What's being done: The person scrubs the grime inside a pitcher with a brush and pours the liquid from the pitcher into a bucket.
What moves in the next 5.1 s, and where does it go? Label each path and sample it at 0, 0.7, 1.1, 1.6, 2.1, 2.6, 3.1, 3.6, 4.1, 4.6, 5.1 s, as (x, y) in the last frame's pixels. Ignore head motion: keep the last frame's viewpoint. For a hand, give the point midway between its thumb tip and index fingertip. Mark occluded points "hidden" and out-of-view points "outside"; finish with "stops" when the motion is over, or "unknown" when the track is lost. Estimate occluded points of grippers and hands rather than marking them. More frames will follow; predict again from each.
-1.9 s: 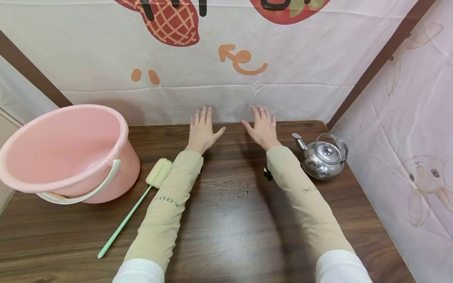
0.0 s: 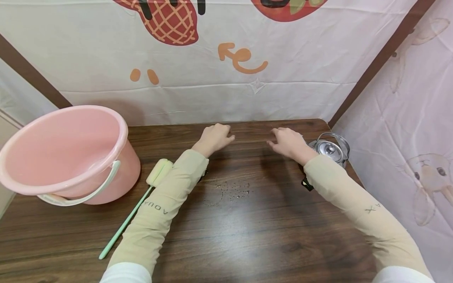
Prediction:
left hand: (222, 136) (230, 138) (237, 138) (245, 137) (254, 138) (261, 138) (268, 138) (275, 135) (281, 134) (287, 134) (295, 139)
right hand: (260, 137) (268, 147) (275, 148) (287, 147) (297, 145) (309, 145) (319, 145) (325, 146) (330, 145) (332, 145) (336, 147)

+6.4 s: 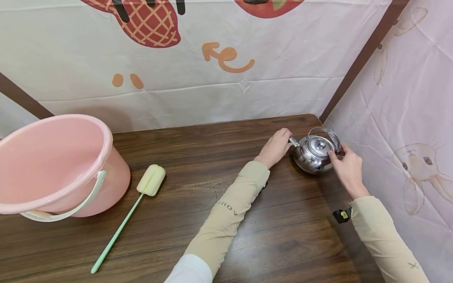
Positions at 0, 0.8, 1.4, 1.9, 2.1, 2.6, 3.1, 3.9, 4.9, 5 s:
stainless steel kettle: (314, 155) (313, 155) (311, 155) (309, 157) (308, 157) (304, 159) (301, 161) (295, 164) (288, 167) (288, 167)
round steel kettle lid: (319, 146) (318, 146) (315, 147) (314, 148) (312, 149) (308, 151) (305, 152) (299, 155) (292, 158) (292, 159)
left hand: (282, 140) (280, 141) (278, 142) (275, 144) (274, 145) (271, 148) (267, 149) (262, 152) (253, 157) (253, 157)
right hand: (324, 147) (323, 148) (320, 150) (319, 149) (317, 150) (314, 151) (311, 153) (305, 156) (297, 160) (296, 160)

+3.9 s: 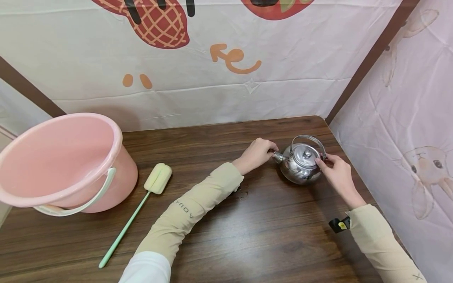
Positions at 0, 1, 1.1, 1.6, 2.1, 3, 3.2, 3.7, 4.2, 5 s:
stainless steel kettle: (301, 164) (294, 167) (293, 167) (290, 170) (286, 171) (281, 174) (279, 175) (276, 176) (272, 179) (267, 181)
round steel kettle lid: (305, 156) (298, 158) (298, 159) (294, 161) (290, 163) (284, 165) (283, 166) (279, 167) (276, 169) (270, 172)
left hand: (267, 153) (259, 157) (258, 158) (255, 159) (251, 161) (245, 165) (243, 166) (239, 168) (235, 170) (229, 174)
right hand: (311, 157) (303, 160) (302, 161) (299, 162) (295, 163) (289, 165) (287, 166) (284, 167) (280, 169) (274, 171)

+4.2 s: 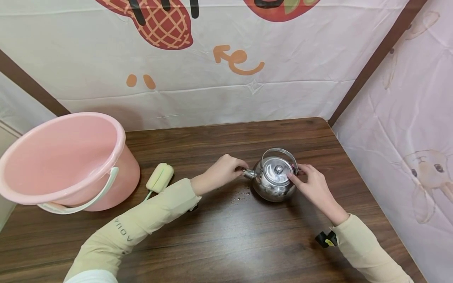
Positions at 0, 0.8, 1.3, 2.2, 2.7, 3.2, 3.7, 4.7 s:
stainless steel kettle: (274, 180) (268, 182) (264, 184) (257, 186) (253, 187) (249, 187) (245, 187) (237, 187)
round steel kettle lid: (277, 171) (271, 174) (267, 175) (259, 178) (254, 178) (251, 179) (247, 179) (238, 180)
left hand: (237, 171) (230, 174) (226, 176) (218, 178) (214, 179) (209, 180) (205, 181) (197, 182)
right hand: (282, 170) (275, 172) (272, 173) (262, 175) (258, 177) (254, 178) (249, 178) (241, 178)

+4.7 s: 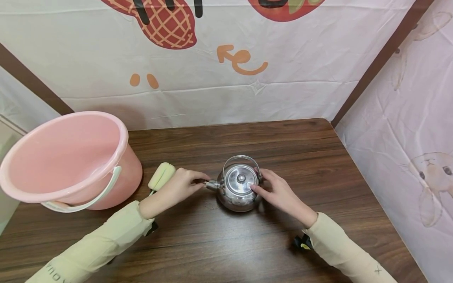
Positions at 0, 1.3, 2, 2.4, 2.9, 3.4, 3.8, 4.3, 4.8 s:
stainless steel kettle: (239, 188) (231, 189) stops
round steel kettle lid: (241, 180) (231, 181) stops
left hand: (199, 182) (189, 185) (187, 186) (187, 186) (189, 187) (189, 187) (190, 186) (200, 177) (210, 176)
right hand: (243, 178) (234, 179) (233, 179) (232, 179) (233, 181) (231, 186) stops

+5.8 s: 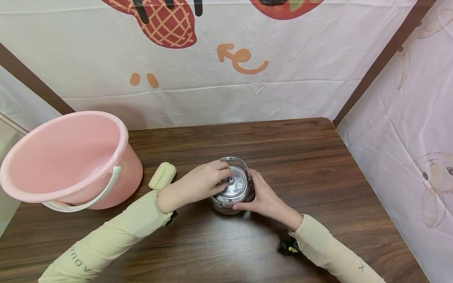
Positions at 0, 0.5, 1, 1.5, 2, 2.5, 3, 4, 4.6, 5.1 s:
round steel kettle lid: (231, 182) (232, 182) (232, 181) (232, 182) (232, 180) (232, 179) (231, 176) (227, 168) (222, 161) (216, 158)
left hand: (221, 180) (224, 184) (224, 183) (223, 183) (224, 182) (223, 181) (223, 179) (220, 170) (215, 162) (208, 158)

